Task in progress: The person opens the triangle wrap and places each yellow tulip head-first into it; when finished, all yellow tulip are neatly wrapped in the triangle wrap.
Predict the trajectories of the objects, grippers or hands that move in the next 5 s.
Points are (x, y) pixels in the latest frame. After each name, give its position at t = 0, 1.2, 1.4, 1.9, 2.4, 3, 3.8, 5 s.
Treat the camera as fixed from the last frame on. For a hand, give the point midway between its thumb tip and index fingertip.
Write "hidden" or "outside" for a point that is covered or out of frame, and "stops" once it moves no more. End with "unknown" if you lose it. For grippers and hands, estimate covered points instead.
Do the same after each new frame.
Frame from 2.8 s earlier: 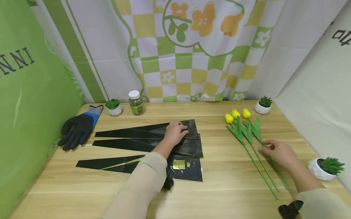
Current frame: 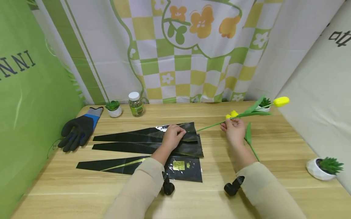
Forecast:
yellow tulip: (241, 116) (208, 125) (207, 125) (204, 126) (205, 124) (207, 124) (199, 126) (196, 127)
right hand: (230, 119) (201, 127) (199, 127) (199, 127) (205, 125) (209, 123) (199, 125) (215, 120)

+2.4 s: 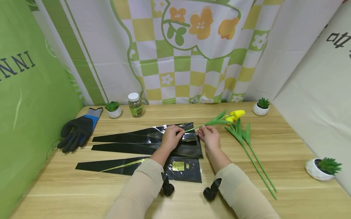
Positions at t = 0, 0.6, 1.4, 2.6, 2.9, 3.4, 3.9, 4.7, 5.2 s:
yellow tulip: (205, 125) (206, 124) (198, 126) (195, 127) (195, 127) (196, 127) (187, 129) stops
right hand: (204, 125) (209, 124) (198, 126) (214, 121) (219, 119) (218, 120) (210, 123) (215, 122) (221, 119)

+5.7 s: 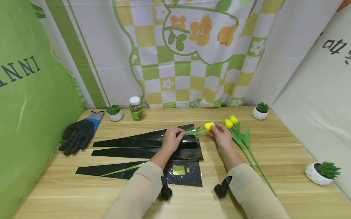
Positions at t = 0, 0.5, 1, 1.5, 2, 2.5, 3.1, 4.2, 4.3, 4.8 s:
yellow tulip: (178, 134) (169, 136) (161, 138) (157, 139) (156, 138) (155, 138) (152, 136) stops
left hand: (188, 132) (188, 132) (188, 131) (188, 131) (188, 131) (188, 131) (188, 132) (189, 149) (188, 149) (187, 144)
right hand: (214, 124) (207, 127) (200, 129) (195, 130) (193, 131) (192, 130) (198, 129) (244, 137) (247, 139) (252, 147)

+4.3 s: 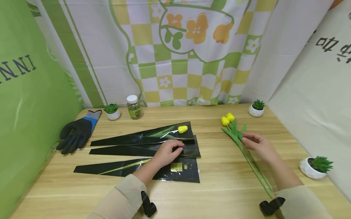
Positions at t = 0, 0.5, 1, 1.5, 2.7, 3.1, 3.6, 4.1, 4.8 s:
yellow tulip: (246, 147) (246, 147) (246, 147) (247, 147) (243, 128) (234, 129) (213, 135) (206, 136) (202, 137)
right hand: (243, 135) (248, 144) (248, 147) (249, 148) (242, 129) (232, 130) (213, 135) (204, 137) (200, 138)

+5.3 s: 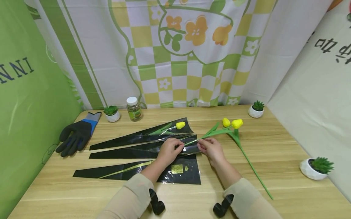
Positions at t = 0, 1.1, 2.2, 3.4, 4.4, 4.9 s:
yellow tulip: (201, 139) (202, 139) (187, 143) (186, 143) (177, 144) (169, 147)
right hand: (203, 139) (228, 128) (214, 134) (225, 128) (217, 133) (209, 137)

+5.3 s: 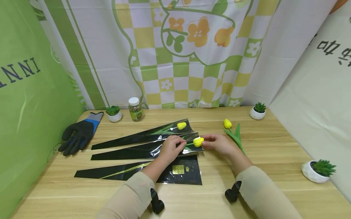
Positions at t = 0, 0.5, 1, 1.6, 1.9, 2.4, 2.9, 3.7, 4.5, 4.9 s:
yellow tulip: (163, 148) (157, 149) (155, 150) stops
left hand: (189, 142) (189, 142) (189, 142) (189, 142) (186, 145) (188, 161) (190, 168) (190, 169) (190, 166) (191, 166)
right hand: (203, 139) (198, 141) (195, 142) (204, 140) (217, 141) (245, 148) (247, 156) (248, 157) (241, 150) (235, 152)

